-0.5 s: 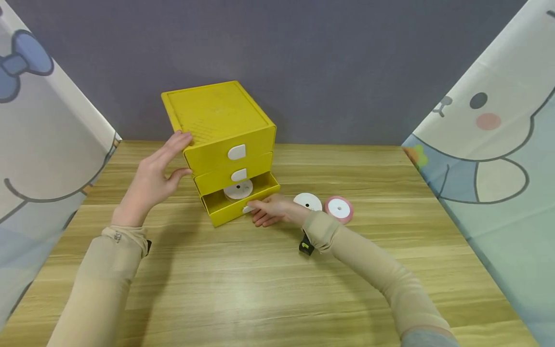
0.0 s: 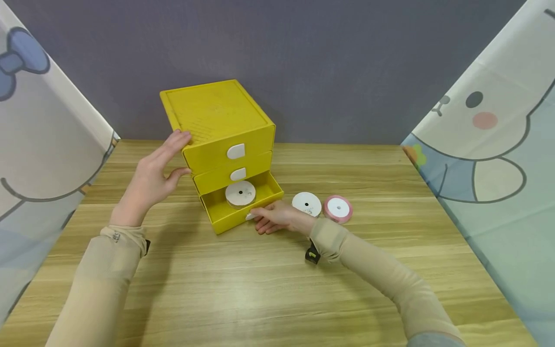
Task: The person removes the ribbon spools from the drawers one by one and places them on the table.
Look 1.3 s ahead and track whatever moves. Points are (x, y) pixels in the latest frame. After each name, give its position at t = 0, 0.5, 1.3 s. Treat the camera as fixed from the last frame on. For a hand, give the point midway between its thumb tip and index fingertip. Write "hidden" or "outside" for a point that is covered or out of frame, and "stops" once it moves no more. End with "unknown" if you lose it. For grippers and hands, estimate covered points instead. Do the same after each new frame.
white ribbon spool: (240, 193) (242, 198) (245, 203)
right hand: (250, 220) (252, 227) (257, 236)

